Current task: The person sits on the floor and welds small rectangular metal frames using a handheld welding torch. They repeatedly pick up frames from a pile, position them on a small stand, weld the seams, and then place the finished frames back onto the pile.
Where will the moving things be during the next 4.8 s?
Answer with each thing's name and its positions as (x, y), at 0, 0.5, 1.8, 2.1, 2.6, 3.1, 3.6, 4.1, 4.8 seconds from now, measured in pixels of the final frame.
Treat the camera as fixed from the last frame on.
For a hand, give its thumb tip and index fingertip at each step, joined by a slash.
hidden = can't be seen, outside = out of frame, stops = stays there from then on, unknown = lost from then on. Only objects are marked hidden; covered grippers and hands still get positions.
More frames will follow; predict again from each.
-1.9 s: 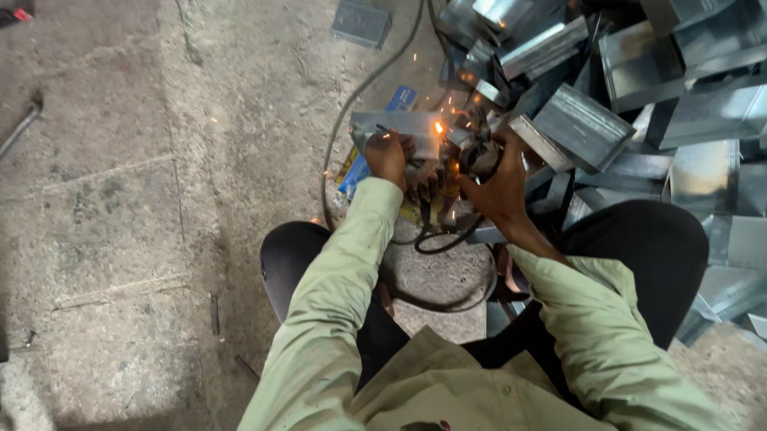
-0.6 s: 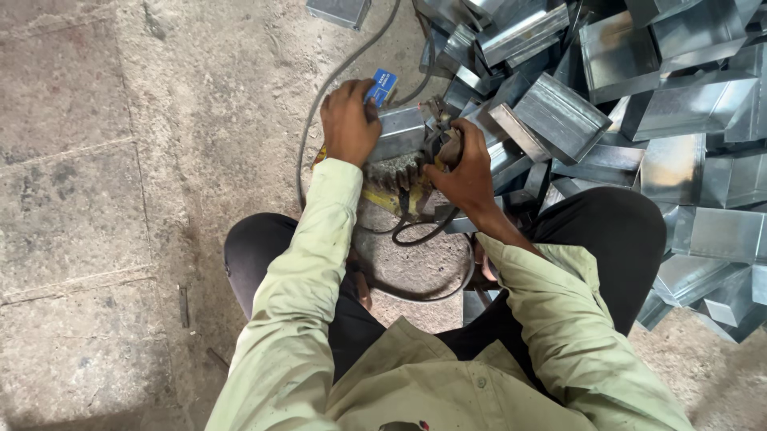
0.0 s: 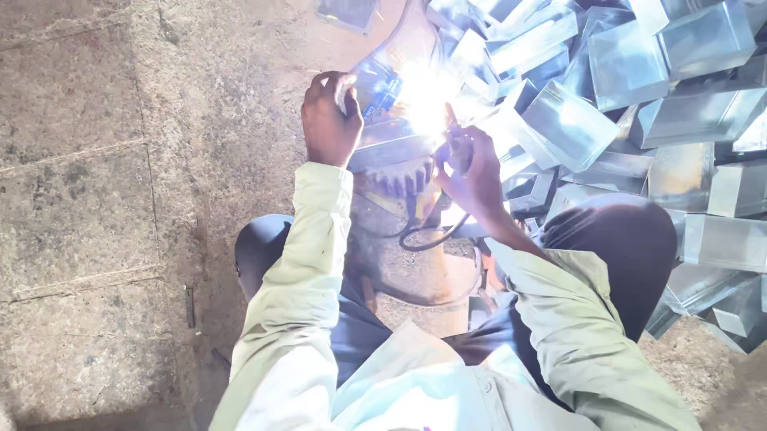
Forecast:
welding torch (electrode holder): (458, 144) hidden (451, 149) (449, 153) (453, 153) (460, 152) (500, 137) (526, 138) (529, 112)
rectangular sheet metal frame: (389, 141) hidden (381, 115) (383, 116) (381, 124) (379, 131) (377, 139) outside hidden
left hand: (349, 92)/(348, 77) (352, 90)/(351, 76) (378, 118)/(378, 121) (381, 118)/(382, 121) (381, 116)/(381, 122) (383, 116)/(383, 120) (373, 119)/(375, 122) outside (505, 151)/(511, 142)
right hand: (438, 171)/(461, 131) (440, 167)/(472, 128) (438, 178)/(463, 136) (439, 181)/(462, 140) (437, 182)/(463, 139) (443, 177)/(463, 136) (473, 163)/(515, 131) (513, 146)/(546, 129) (504, 144)/(554, 109)

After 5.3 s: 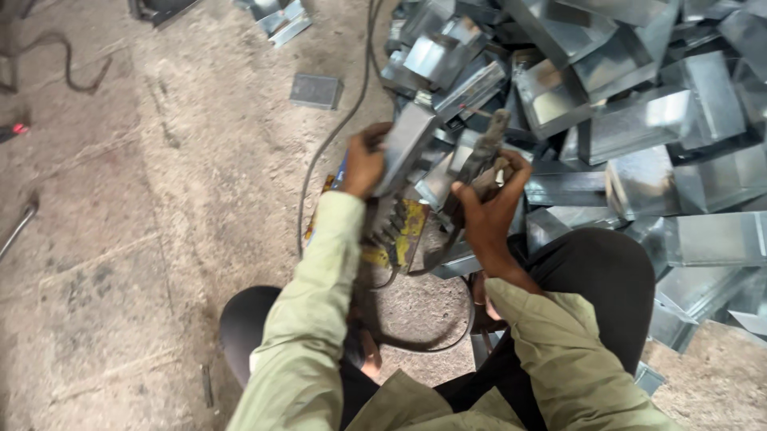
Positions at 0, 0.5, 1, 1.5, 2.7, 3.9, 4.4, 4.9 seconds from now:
welding torch (electrode holder): (482, 158) (408, 184) (405, 191) (407, 191) (420, 183) (411, 191) (396, 189) (398, 190)
rectangular sheet metal frame: (404, 146) (363, 202) (366, 192) (351, 196) (351, 196) (344, 168) stops
left hand: (382, 151)/(393, 127) (350, 191)/(363, 174) (347, 178)/(355, 165) (282, 170)/(280, 156) (278, 158)/(265, 145) (347, 168)/(347, 173) (350, 169)/(354, 175) (347, 171)/(355, 173)
right hand: (455, 185)/(500, 151) (394, 211)/(421, 175) (396, 213)/(414, 175) (395, 210)/(418, 176) (407, 204)/(429, 170) (401, 214)/(419, 176) (394, 215)/(406, 175) (393, 213)/(407, 173)

